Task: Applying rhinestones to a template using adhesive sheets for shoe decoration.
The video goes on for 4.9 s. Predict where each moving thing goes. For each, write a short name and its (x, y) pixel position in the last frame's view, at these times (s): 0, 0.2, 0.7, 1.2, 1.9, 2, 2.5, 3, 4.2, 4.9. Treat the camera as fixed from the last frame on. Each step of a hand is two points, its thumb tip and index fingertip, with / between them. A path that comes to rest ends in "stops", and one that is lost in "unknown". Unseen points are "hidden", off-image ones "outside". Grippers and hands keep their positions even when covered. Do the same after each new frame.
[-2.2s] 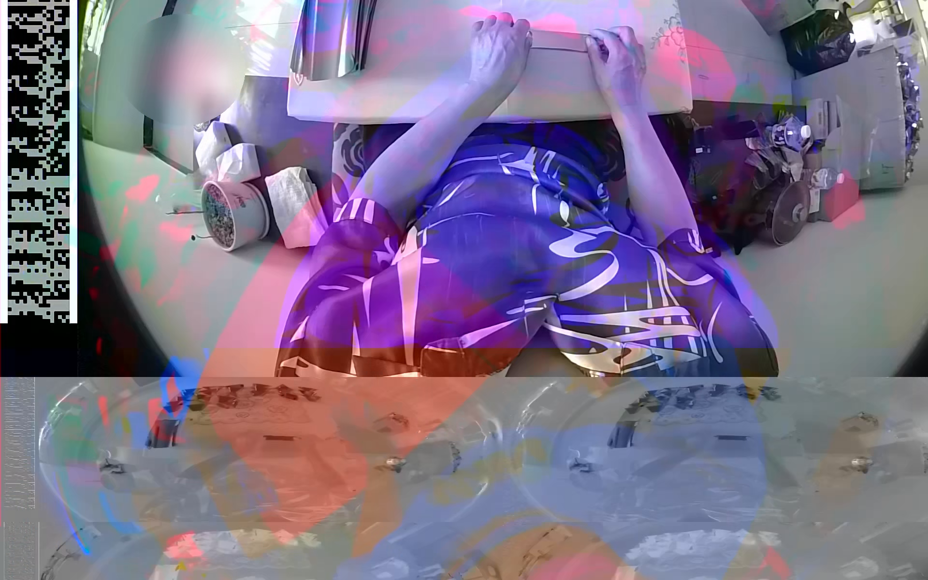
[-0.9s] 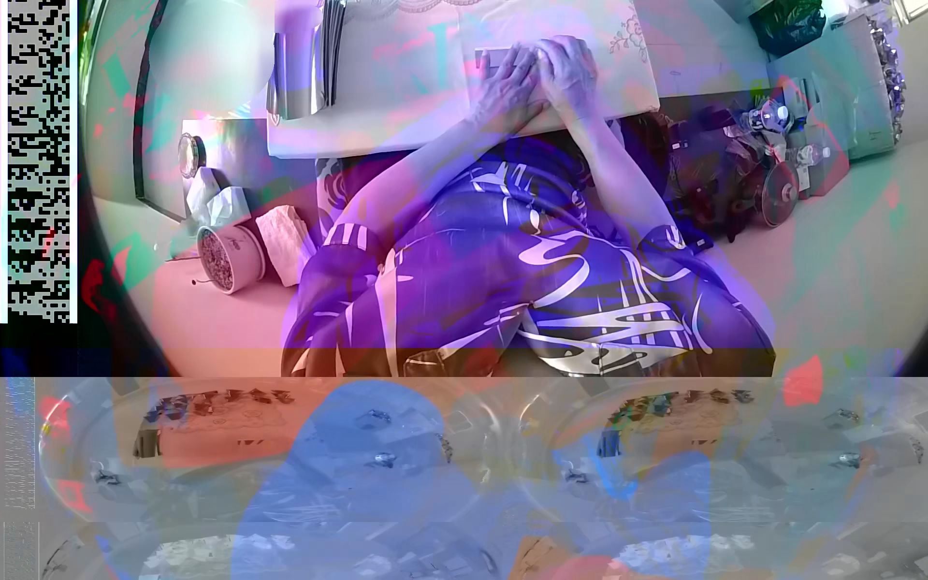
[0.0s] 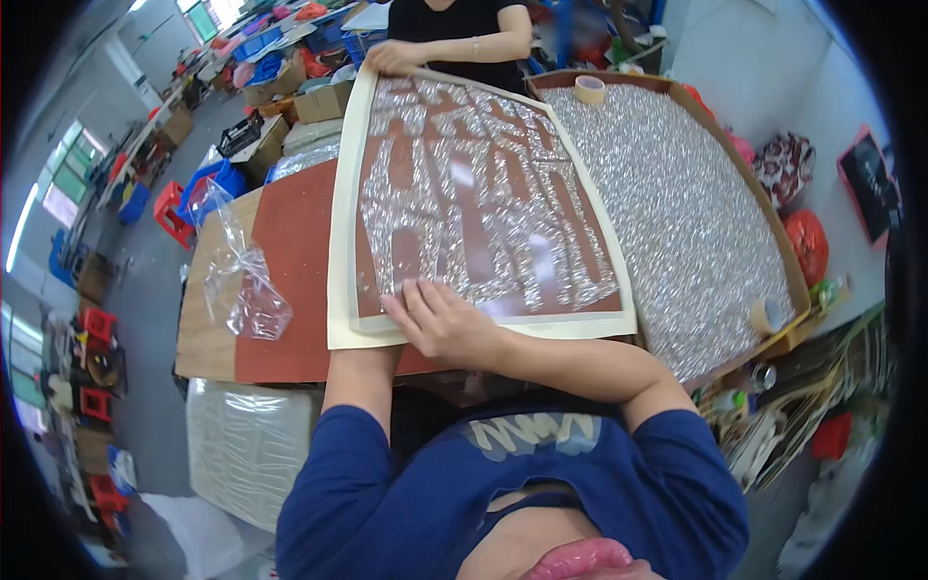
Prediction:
brown cut-out template with cream tape border: (471, 206) (461, 238) (459, 251) (459, 241) (446, 241) (447, 240) (448, 240) (419, 359) (464, 233) (466, 240)
clear adhesive sheet with rhinestone patterns: (471, 215) (457, 245) (458, 258) (462, 248) (442, 245) (442, 244) (444, 246) hidden (462, 242) (462, 242)
left hand: (405, 215)/(458, 197) (302, 267)/(347, 253) (363, 340)/(363, 333) (365, 343)/(366, 335) (366, 341)/(365, 335) (366, 340)/(365, 335) (371, 335)/(370, 330) (369, 332)/(370, 327) (332, 339)/(366, 338) (369, 357)/(371, 356)
right hand: (430, 315)/(412, 284) (393, 354)/(380, 326) (598, 312)/(614, 292) (611, 301)/(621, 307) (385, 307)/(390, 262) (387, 313)/(391, 267) (417, 342)/(417, 298) (365, 298)/(375, 259) (369, 354)/(367, 323) (379, 350)/(384, 352)

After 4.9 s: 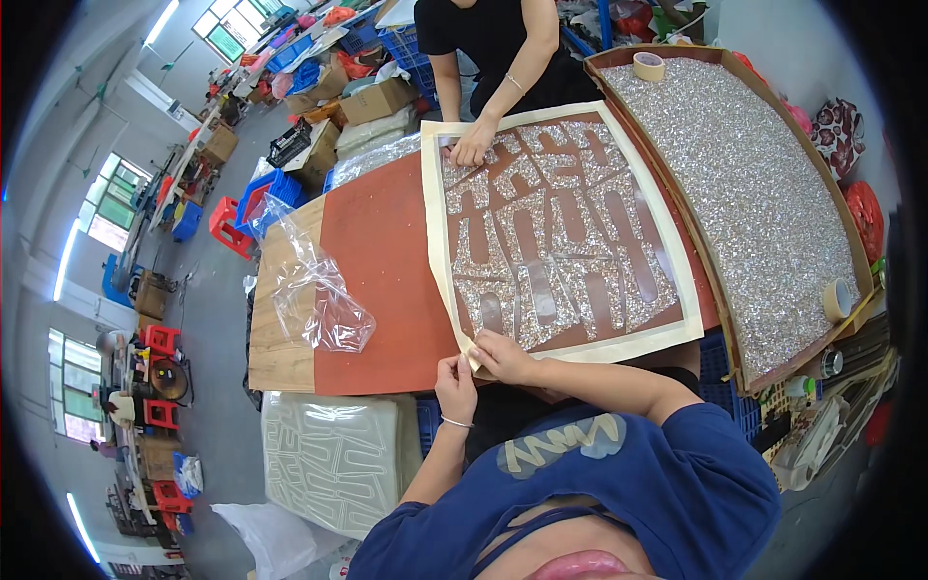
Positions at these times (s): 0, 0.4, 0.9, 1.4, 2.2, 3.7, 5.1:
left hand: (462, 359)/(463, 357) (432, 371)/(434, 369) (461, 325)/(466, 320) (464, 329)/(468, 330) (436, 299)/(429, 299) (450, 255)/(444, 253) (451, 236)/(450, 238)
right hand: (473, 351)/(478, 352) (466, 344)/(468, 346) (489, 337)/(500, 335) (488, 310)/(496, 313) (510, 296)/(521, 299) (493, 314)/(498, 319) (538, 279)/(538, 301)

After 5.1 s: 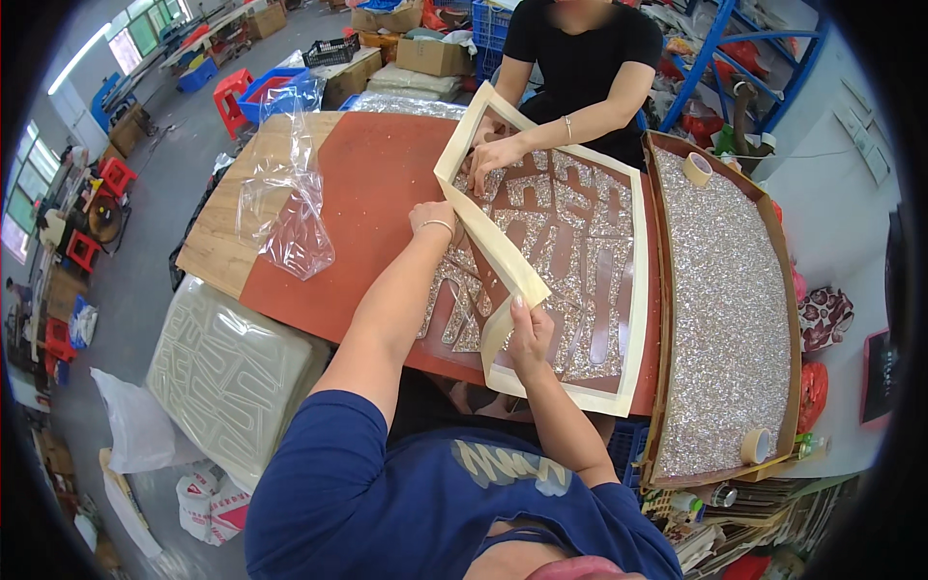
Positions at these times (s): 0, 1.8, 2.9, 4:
left hand: (445, 216)/(442, 216) (427, 290)/(431, 265) (459, 301)/(462, 292) (480, 305)/(484, 303)
right hand: (519, 298)/(507, 318) (496, 326)/(495, 306) (480, 321)/(487, 320) (496, 358)/(507, 333)

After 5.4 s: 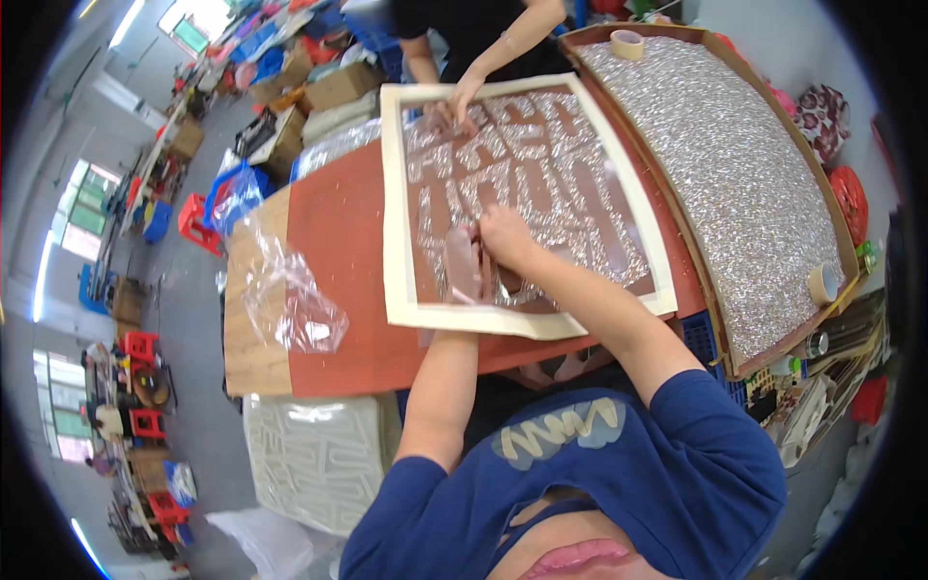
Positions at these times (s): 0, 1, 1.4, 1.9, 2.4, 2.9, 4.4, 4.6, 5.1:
brown cut-out template with cream tape border: (515, 196) (520, 203) (523, 213) (554, 195) (535, 206) (520, 205) (513, 203) (506, 247) (534, 189)
left hand: (473, 239)/(474, 228) (505, 256)/(504, 244) (509, 278)/(508, 264) (539, 317)/(519, 286) (585, 319)/(599, 299) (599, 315)/(599, 291) (596, 306)/(598, 276) (607, 304)/(610, 279) (609, 305)/(606, 275)
right hand: (481, 238)/(485, 228) (582, 286)/(582, 280) (556, 339)/(557, 308) (584, 242)/(586, 243) (607, 323)/(605, 292) (614, 274)/(614, 272) (614, 313)/(615, 270) (634, 311)/(629, 290) (626, 235)/(637, 232)

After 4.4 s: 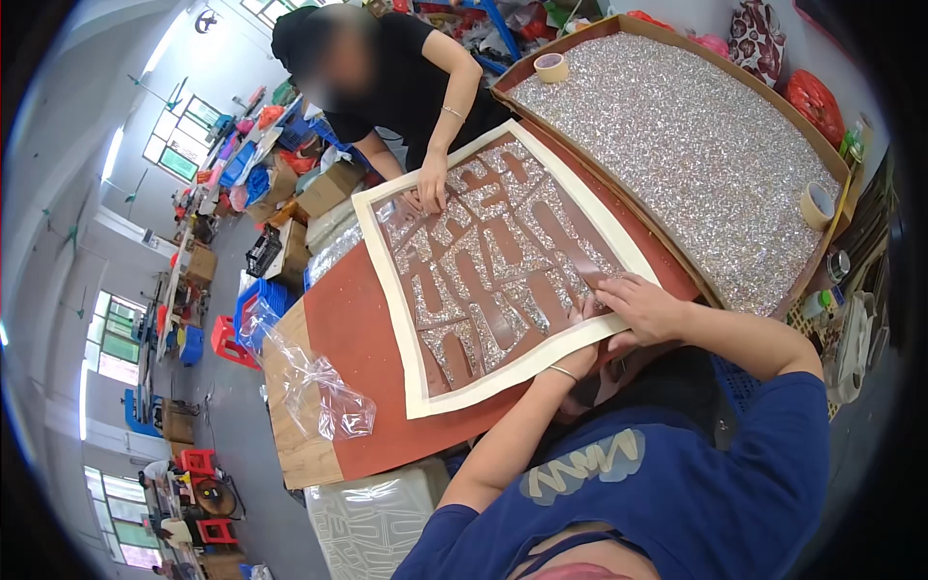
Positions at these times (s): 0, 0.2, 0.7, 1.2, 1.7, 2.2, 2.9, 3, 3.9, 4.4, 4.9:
brown cut-out template with cream tape border: (490, 261) (497, 302) (500, 244) (507, 260) (477, 336) (494, 271) (496, 268) (494, 264) (487, 245) (495, 255) (503, 266)
left hand: (599, 330)/(594, 302) (610, 325)/(606, 300) (610, 325)/(600, 298) (599, 339)/(590, 314) (595, 342)/(592, 321) (592, 351)/(590, 338) (513, 309)/(494, 292) (514, 304)/(495, 286) (522, 301)/(504, 285) (524, 299)/(515, 275) (531, 283)/(521, 271)
right hand: (613, 332)/(601, 292) (634, 324)/(622, 305) (597, 257)/(611, 249) (589, 304)/(584, 293) (570, 247)/(566, 239) (563, 294)/(540, 278) (556, 266)/(549, 262) (557, 269)/(548, 265) (521, 273)/(525, 272) (514, 205)/(516, 203) (571, 272)/(567, 254)

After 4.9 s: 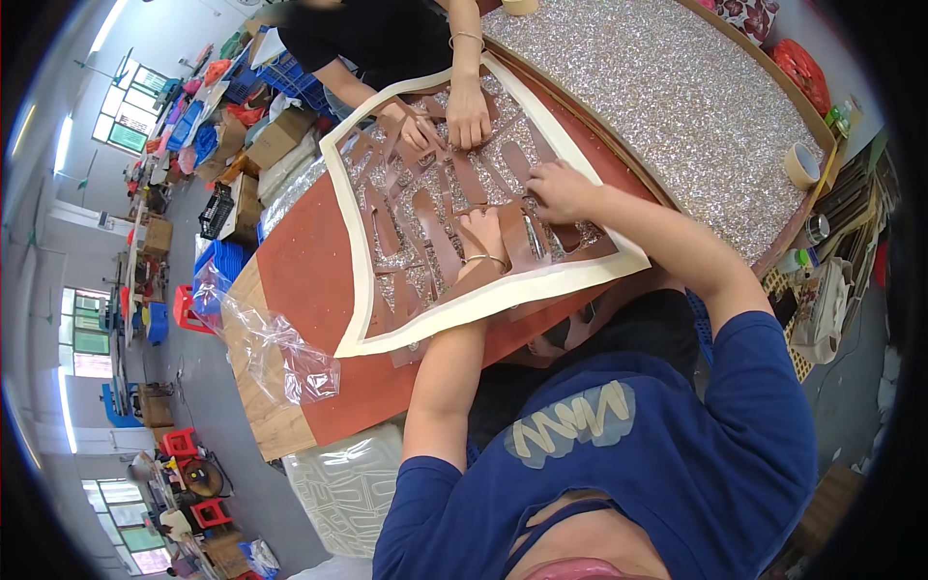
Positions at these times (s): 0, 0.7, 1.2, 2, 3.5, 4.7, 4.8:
brown cut-out template with cream tape border: (467, 203) (481, 200) (468, 180) (416, 53) (441, 43) (472, 46) (466, 46)
left hand: (497, 220)/(486, 208) (563, 213)/(544, 181) (559, 218)/(534, 187) (550, 212)/(533, 186) (561, 209)/(545, 181) stops
right hand: (541, 208)/(536, 189) (546, 178)/(550, 180) (624, 197)/(613, 192) outside outside outside outside

